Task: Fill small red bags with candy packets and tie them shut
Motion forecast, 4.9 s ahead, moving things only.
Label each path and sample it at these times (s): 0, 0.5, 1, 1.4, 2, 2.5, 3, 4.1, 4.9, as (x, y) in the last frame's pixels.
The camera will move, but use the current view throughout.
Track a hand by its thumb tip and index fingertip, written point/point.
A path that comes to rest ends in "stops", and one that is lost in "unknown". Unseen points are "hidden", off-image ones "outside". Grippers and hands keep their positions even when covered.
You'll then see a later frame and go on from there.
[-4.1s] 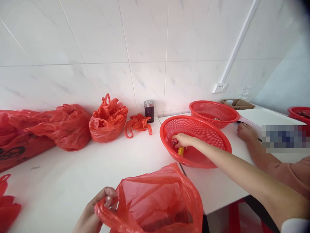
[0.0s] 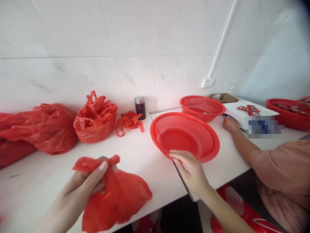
small red plastic bag: (115, 195) (107, 195) (113, 189) (121, 188) (118, 196) (121, 192) (123, 182) (122, 180) outside
left hand: (107, 163)/(111, 165) (85, 160)/(102, 161) (100, 186)/(105, 182) (100, 175)/(108, 166) (78, 204)/(87, 212) (92, 182)/(97, 188) (103, 171)/(104, 180) (110, 173)/(112, 169) outside
right hand: (178, 163)/(169, 157) (116, 153)/(120, 157) (111, 158)/(104, 154) (108, 172)/(104, 174) (142, 159)/(139, 163) (132, 161)/(132, 161) (135, 157)/(136, 159) (140, 157)/(137, 155) (137, 157)/(139, 156)

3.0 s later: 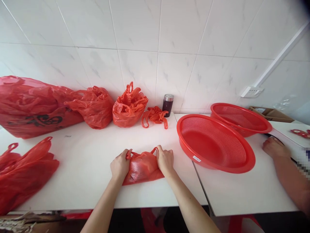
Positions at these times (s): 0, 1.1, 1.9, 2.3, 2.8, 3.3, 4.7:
small red plastic bag: (142, 168) (143, 166) (43, 182) stops
small red plastic bag: (10, 162) (10, 162) (10, 162) outside outside hidden hidden
small red plastic bag: (28, 176) (28, 176) (20, 167) (12, 182) (16, 173) (20, 165) hidden
crumpled empty red bag: (154, 116) (154, 116) (154, 116) (154, 116) (154, 116) (154, 116) (146, 125)
left hand: (130, 152)/(129, 160) (138, 156)/(140, 153) (34, 161)/(30, 161) (11, 174)/outside unknown
right hand: (158, 149)/(157, 151) (163, 151)/(160, 148) (161, 149)/(161, 149) (160, 150)/(160, 150) (159, 150)/(159, 151) (159, 136)/(157, 134) (214, 122)/(214, 118)

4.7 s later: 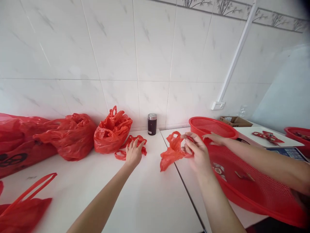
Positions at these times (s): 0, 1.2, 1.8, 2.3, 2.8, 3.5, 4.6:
small red plastic bag: (174, 151) (148, 193) (148, 225) (161, 218) outside (172, 231) (164, 204)
red and white candy packets: (219, 170) (219, 170) (219, 170) (219, 170) (196, 155) (199, 157) (157, 197)
left hand: (142, 148)/(147, 142) (131, 185)/(133, 183) (128, 204)/(140, 186) (124, 211)/(132, 191) (131, 217)/(139, 200) (129, 208)/(133, 191) (132, 206)/(125, 190)
right hand: (187, 139)/(187, 135) (166, 194)/(161, 171) (169, 225)/(158, 228) (219, 171)/(213, 162) (187, 162)/(183, 160) (195, 157)/(192, 153) (167, 204)/(161, 197)

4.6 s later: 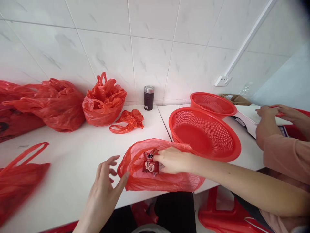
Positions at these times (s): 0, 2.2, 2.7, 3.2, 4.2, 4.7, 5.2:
small red plastic bag: (157, 168) (110, 184) (118, 173) (131, 176) (125, 173) (129, 165) (129, 162)
left hand: (127, 171)/(119, 157) (122, 126)/(127, 138) (128, 147)/(133, 150) (128, 149)/(131, 146) (111, 160)/(115, 166) (114, 152)/(113, 158) (109, 151)/(111, 158)
right hand: (159, 168)/(154, 163) (119, 137)/(117, 126) (141, 134)/(133, 123) (133, 152)/(127, 153) (138, 163)/(134, 159) (141, 155)/(140, 154) (141, 153)/(145, 154)

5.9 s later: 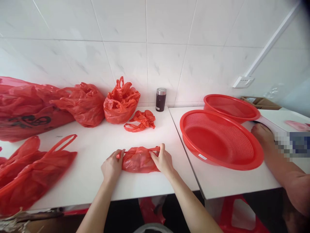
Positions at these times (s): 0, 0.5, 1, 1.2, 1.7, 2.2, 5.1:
small red plastic bag: (139, 160) (139, 158) (141, 157) (141, 157) (139, 160) (129, 160) hidden
left hand: (124, 150)/(124, 154) (117, 148)/(120, 152) (122, 150)/(120, 152) (122, 150)/(121, 152) (111, 146)/(110, 140) (128, 147)/(127, 146) unknown
right hand: (153, 151)/(157, 149) (149, 152)/(159, 149) (153, 151)/(161, 147) (153, 151)/(161, 147) (151, 151)/(160, 147) (157, 148)/(162, 142) (41, 222)/(35, 224)

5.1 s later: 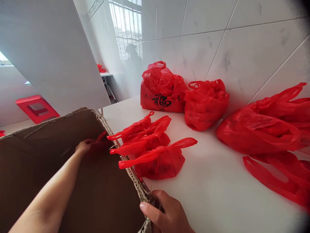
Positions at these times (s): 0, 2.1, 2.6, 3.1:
small red plastic bag: (137, 129) hidden (98, 153) (96, 157)

